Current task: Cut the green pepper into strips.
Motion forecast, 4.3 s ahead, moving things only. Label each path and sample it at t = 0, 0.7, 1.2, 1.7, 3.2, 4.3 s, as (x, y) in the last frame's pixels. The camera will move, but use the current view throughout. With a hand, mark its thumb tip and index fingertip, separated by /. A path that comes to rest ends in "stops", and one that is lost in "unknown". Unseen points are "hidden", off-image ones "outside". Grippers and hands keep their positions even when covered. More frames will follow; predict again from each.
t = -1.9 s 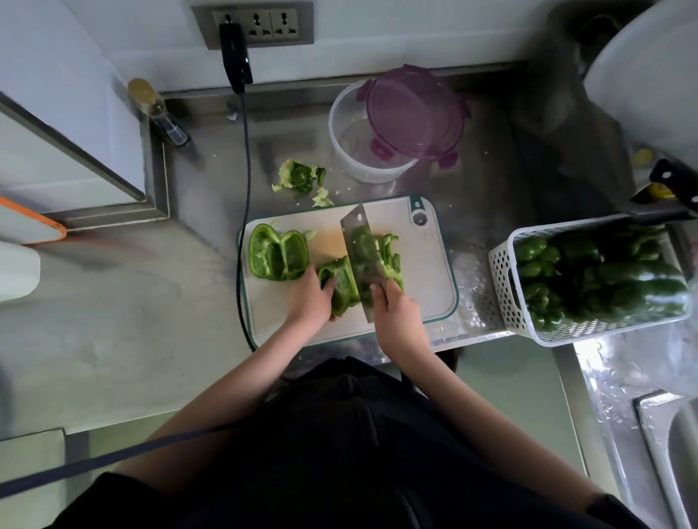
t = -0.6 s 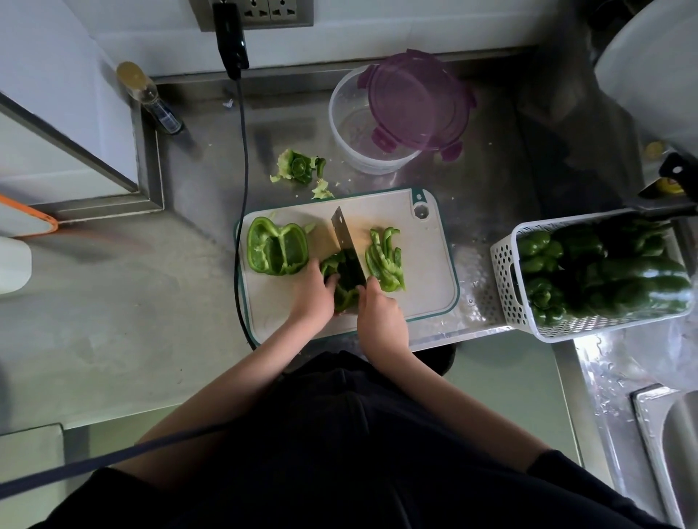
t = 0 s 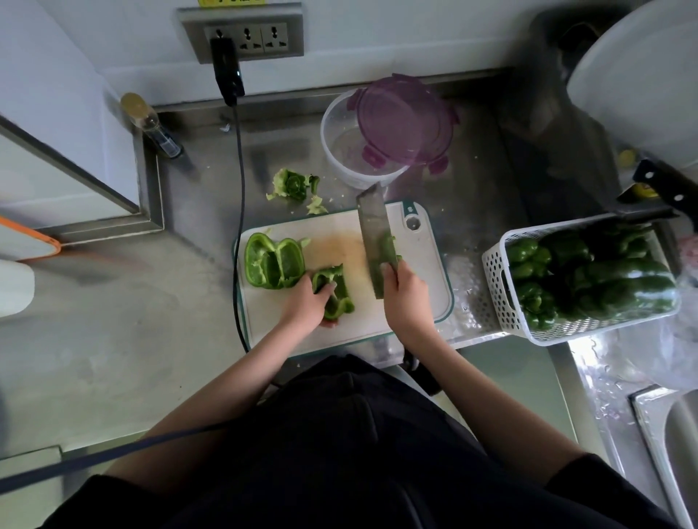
steel cleaver knife: (377, 238) (354, 262) (348, 262) (344, 260) (342, 250) (333, 254)
left hand: (334, 281)/(327, 278) (335, 280)/(328, 280) (331, 281)/(326, 282) (331, 281)/(326, 282) (312, 275)/(305, 265) (309, 283)/(307, 264)
right hand: (388, 264)/(387, 283) (367, 293)/(360, 304) (357, 299)/(356, 310) (353, 294)/(356, 309) (356, 279)/(356, 295) (344, 287)/(348, 300)

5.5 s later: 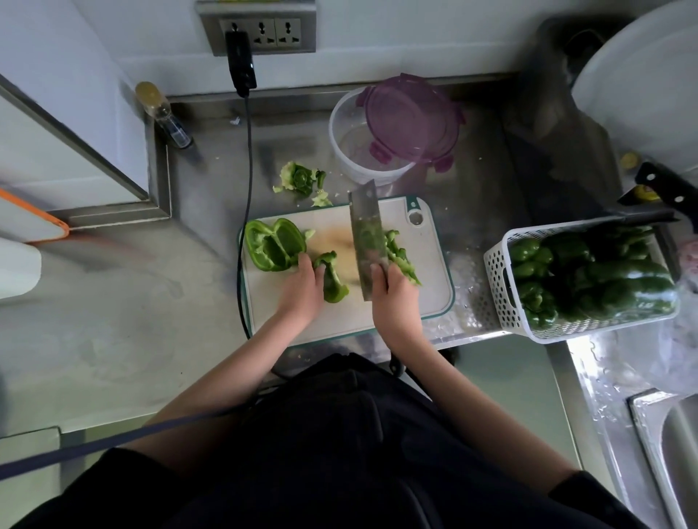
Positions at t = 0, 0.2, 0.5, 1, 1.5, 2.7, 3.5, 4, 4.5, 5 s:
steel cleaver knife: (369, 236) (352, 240) (341, 248) (334, 248) (332, 248) (362, 250) (350, 247) (354, 247) (366, 246) (372, 247)
green pepper half: (332, 277) (329, 280) (328, 280) (329, 281) (328, 280) (339, 276) (338, 278) (339, 279) (341, 266) (342, 271)
left hand: (320, 263)/(313, 269) (314, 266)/(310, 278) (315, 269)/(309, 281) (312, 273)/(310, 276) (318, 269)/(309, 274) (327, 270)/(320, 283) (327, 273)/(322, 287) (330, 267)/(324, 272) (342, 274)/(330, 274) (351, 273)/(334, 269)
right hand: (376, 264)/(370, 281) (364, 267)/(359, 274) (355, 276)/(359, 297) (348, 283)/(349, 298) (342, 283)/(344, 299) (371, 277)/(367, 288) (361, 277)/(360, 292) (362, 272)/(360, 291) (373, 274)/(368, 280) (380, 276)/(374, 292)

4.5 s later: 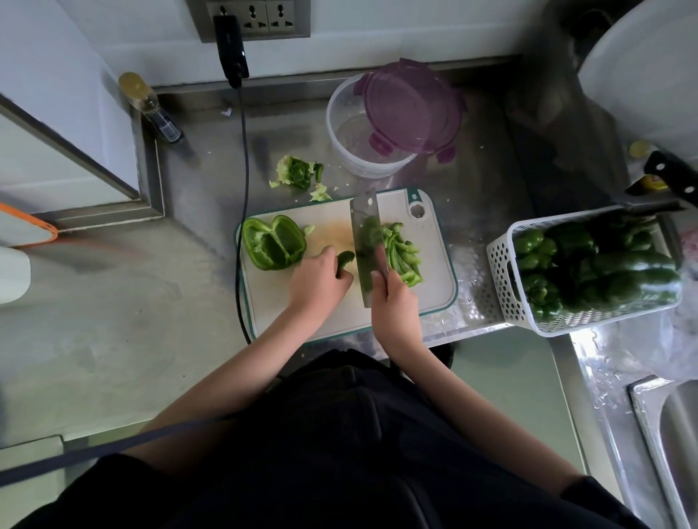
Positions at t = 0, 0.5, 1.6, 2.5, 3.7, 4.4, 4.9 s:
steel cleaver knife: (369, 242) (375, 244) (363, 244) (349, 246) (364, 246) (353, 245) (376, 219)
green pepper half: (344, 263) (344, 268) (350, 280) (348, 280) (349, 279) (349, 278) (342, 280)
left hand: (344, 271)/(332, 272) (354, 270)/(336, 266) (343, 274)/(344, 292) (341, 275)/(341, 285) (341, 273)/(338, 291) (343, 274)/(339, 290) (335, 273)/(330, 293)
right hand: (377, 271)/(371, 277) (384, 273)/(378, 289) (373, 277)/(371, 294) (362, 280)/(364, 295) (374, 274)/(372, 292) (364, 281)/(365, 297) (390, 250)/(390, 270)

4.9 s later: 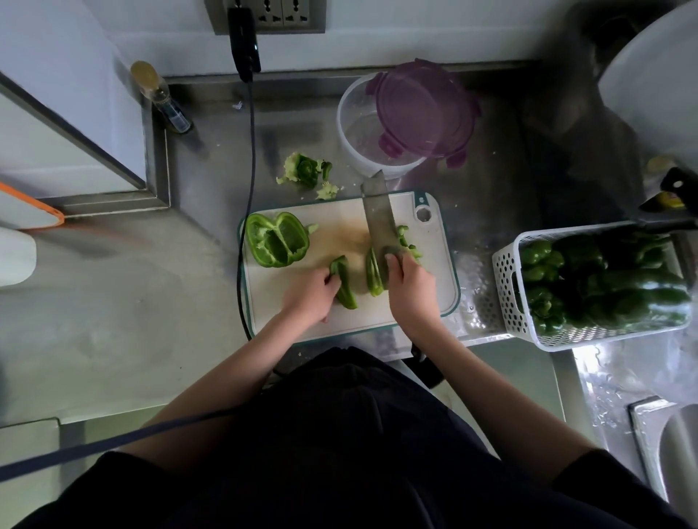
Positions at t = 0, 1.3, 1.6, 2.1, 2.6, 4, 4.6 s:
steel cleaver knife: (381, 221) (370, 249) (364, 250) (356, 247) (379, 233) (351, 241) (349, 237)
left hand: (336, 274)/(331, 293) (346, 271)/(344, 289) stops
right hand: (393, 254)/(392, 274) (382, 282)/(382, 297) (375, 285)/(374, 302) (367, 282)/(367, 300) (390, 257)/(389, 277) (361, 276)/(361, 296) (363, 269)/(366, 289)

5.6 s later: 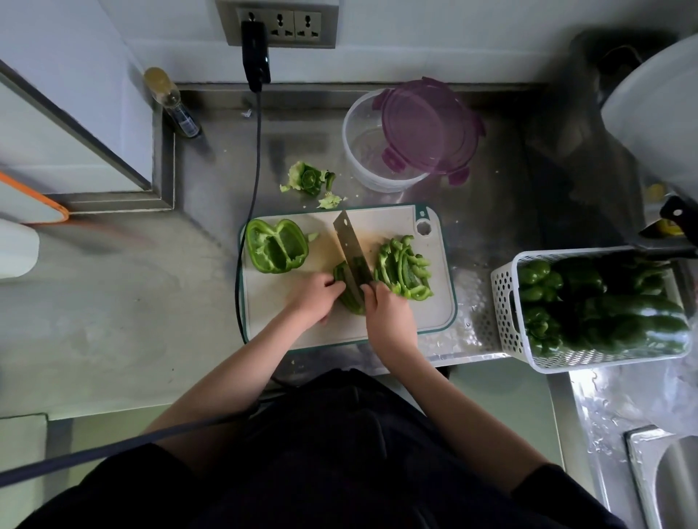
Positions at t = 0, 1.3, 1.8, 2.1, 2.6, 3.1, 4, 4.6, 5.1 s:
steel cleaver knife: (352, 252) (349, 249) (366, 249) (403, 236) (339, 265) (344, 270) (396, 272) (369, 255) (363, 255)
left hand: (341, 280)/(335, 300) (341, 275)/(339, 289) (341, 278)/(333, 297) (338, 272)/(327, 296) (342, 282)/(334, 292) (341, 312)/(331, 318) (308, 255)/(317, 248) (339, 330)/(346, 303) (329, 314)/(344, 298)
right hand: (367, 282)/(368, 300) (361, 285)/(362, 303) (378, 280)/(376, 295) (411, 269)/(407, 293) (375, 307)/(371, 296) (398, 330)/(398, 301) (392, 305)/(401, 306) (375, 294)/(376, 306) (373, 296)/(377, 308)

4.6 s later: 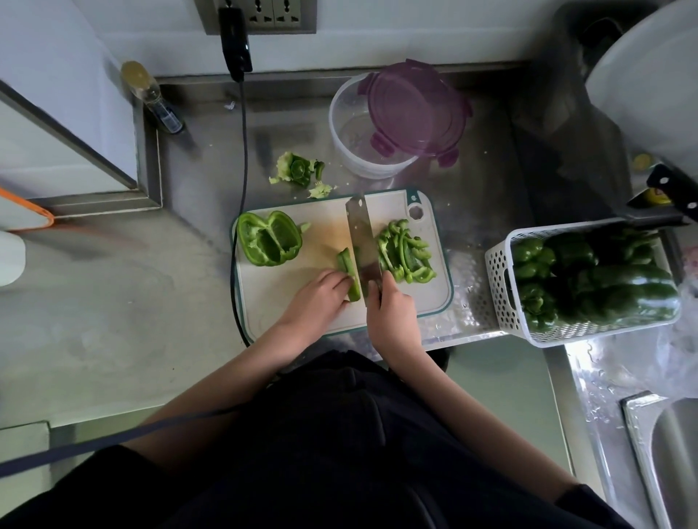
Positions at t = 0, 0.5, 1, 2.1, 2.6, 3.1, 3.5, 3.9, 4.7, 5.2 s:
steel cleaver knife: (363, 242) (357, 242) (356, 242) (355, 242) (348, 243) (351, 252) (350, 249) (366, 234) (351, 248) (350, 254)
left hand: (337, 319)/(343, 292) (327, 303)/(341, 287) (326, 300)/(343, 286) (327, 306)/(342, 293) (327, 298)/(345, 285) (324, 305)/(343, 289) (326, 304)/(344, 290) (332, 296)/(347, 282) (328, 248)/(335, 225) (356, 223)/(331, 176)
right hand: (372, 281)/(374, 293) (370, 283)/(374, 294) (367, 284)/(370, 294) (366, 283)/(370, 295) (363, 287)/(364, 296) (372, 291)/(373, 300) (372, 286)/(375, 298) (385, 272)/(390, 288) (369, 287)/(369, 298) (365, 289)/(366, 303)

